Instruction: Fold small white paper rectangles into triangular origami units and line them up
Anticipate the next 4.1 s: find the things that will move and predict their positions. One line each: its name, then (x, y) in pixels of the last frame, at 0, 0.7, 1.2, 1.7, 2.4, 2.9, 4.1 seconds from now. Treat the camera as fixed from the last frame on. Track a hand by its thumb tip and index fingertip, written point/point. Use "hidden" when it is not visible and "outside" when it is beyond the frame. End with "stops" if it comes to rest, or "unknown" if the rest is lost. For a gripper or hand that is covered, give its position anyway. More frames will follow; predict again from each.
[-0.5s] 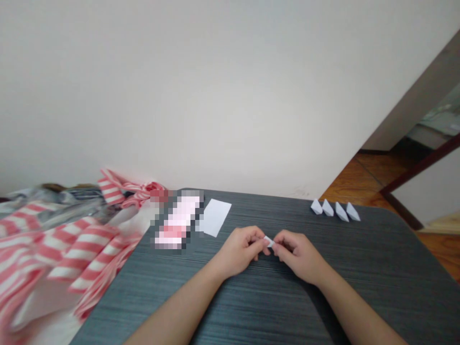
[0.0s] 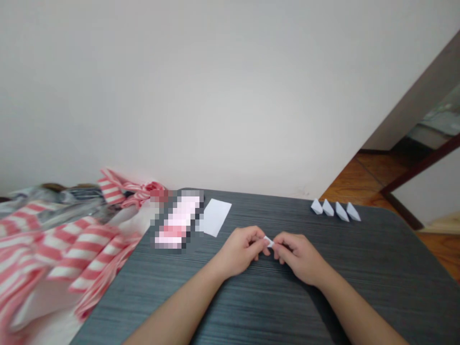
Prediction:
left hand: (270, 241)/(267, 248) (270, 245)/(270, 254) (269, 245)/(266, 259) (268, 240)/(265, 254) (266, 239)/(263, 253) (266, 237)/(262, 253) (268, 240)/(266, 255)

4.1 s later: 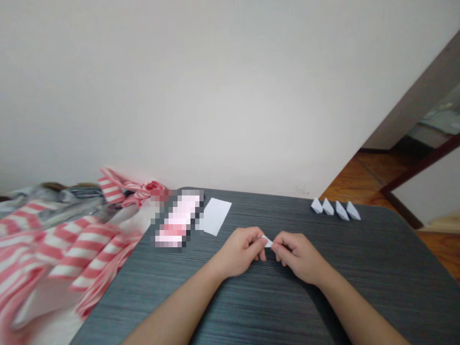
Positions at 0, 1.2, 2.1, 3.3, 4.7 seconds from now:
left hand: (268, 240)/(265, 254) (269, 245)/(271, 253) (270, 244)/(269, 248) (265, 241)/(271, 230) (271, 247)/(270, 253)
right hand: (273, 247)/(277, 259) (270, 247)/(268, 246) (270, 245)/(267, 248) (276, 242)/(269, 242) (272, 242)/(276, 253)

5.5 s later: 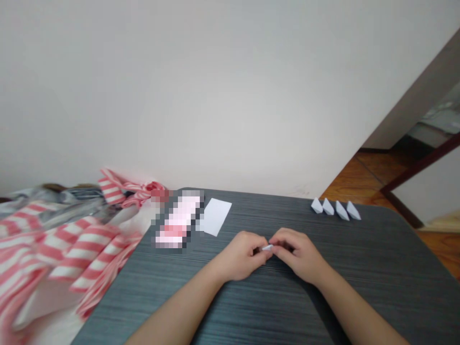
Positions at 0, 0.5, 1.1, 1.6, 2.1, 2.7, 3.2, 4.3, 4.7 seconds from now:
folded white origami paper: (267, 247) (271, 248) (271, 248) (270, 247) (270, 249) (271, 238) stops
left hand: (273, 252)/(264, 264) (273, 250)/(267, 262) (272, 248)/(267, 264) (270, 243)/(270, 256) (270, 242)/(271, 253) (264, 232)/(264, 241) (265, 235)/(265, 242) (268, 237)/(268, 246) (270, 240)/(269, 250)
right hand: (272, 247)/(270, 250) (274, 245)/(273, 252) (274, 243)/(274, 251) (273, 244)/(273, 250) (274, 244)/(275, 254) (279, 236)/(281, 244) (277, 239)/(278, 244) (280, 237)/(279, 244) (274, 243)/(274, 252)

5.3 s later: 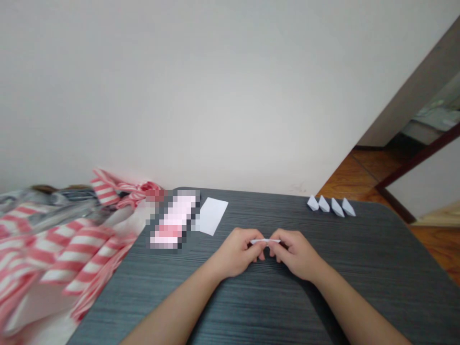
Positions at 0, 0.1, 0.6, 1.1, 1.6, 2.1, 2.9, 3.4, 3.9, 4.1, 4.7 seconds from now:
left hand: (266, 244)/(265, 256) (266, 245)/(266, 256) (265, 238)/(264, 254) (266, 240)/(265, 251) (266, 240)/(264, 252) (264, 235)/(262, 250) (265, 240)/(265, 241) (264, 244)/(266, 246) stops
right hand: (268, 244)/(272, 255) (268, 244)/(270, 254) (272, 240)/(275, 251) (273, 240)/(276, 251) (272, 241)/(276, 253) (276, 235)/(280, 247) (274, 236)/(275, 246) (273, 238)/(271, 245) (271, 242)/(267, 245) (271, 243)/(267, 246) (273, 241)/(271, 243)

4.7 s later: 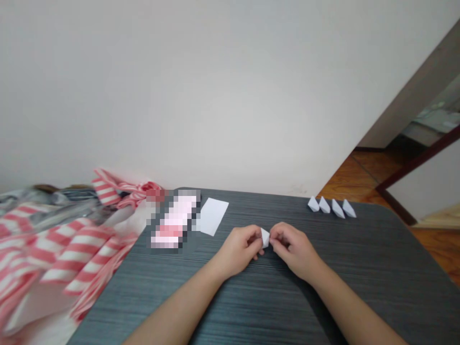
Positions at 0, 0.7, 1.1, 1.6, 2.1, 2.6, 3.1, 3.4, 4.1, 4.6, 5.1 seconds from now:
right hand: (274, 241)/(272, 243) (273, 237)/(270, 241) (273, 239)/(271, 241) (273, 238)/(271, 241) (273, 237)/(266, 240) (271, 240)/(264, 238) (273, 237)/(268, 241) stops

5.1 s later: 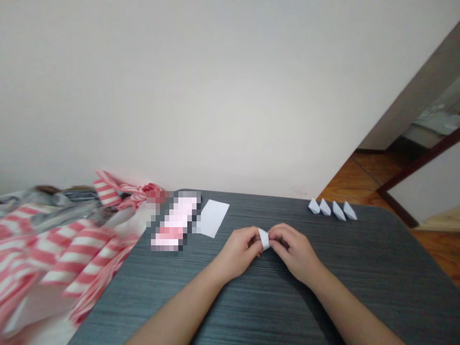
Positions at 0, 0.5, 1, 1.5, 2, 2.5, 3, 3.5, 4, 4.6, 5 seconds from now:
folded white origami paper: (264, 239) (264, 239) (267, 240) (270, 233) (270, 231) (374, 192) (367, 210) (367, 211) (365, 215) stops
flat white paper rectangle: (213, 218) (213, 218) (213, 218) (213, 218) (213, 218) (213, 218) (213, 218) (213, 218) (213, 218) (211, 216) (238, 220)
left hand: (263, 243)/(265, 251) (264, 242)/(265, 250) (263, 243)/(265, 250) (262, 236)/(264, 228) (259, 225)/(260, 223) (262, 231)/(263, 235) (265, 233)/(265, 235) (265, 233)/(265, 235) (256, 234)/(260, 234) (230, 224)/(228, 217) (243, 225)/(246, 218)
right hand: (273, 241)/(269, 243) (272, 241)/(269, 246) (275, 239)/(268, 228) (277, 233)/(274, 230) (280, 234)/(277, 238) (383, 202)/(377, 203) (372, 217)/(369, 220) (368, 217)/(368, 223) (315, 218)/(311, 211) (273, 234)/(272, 217) (274, 233)/(273, 216)

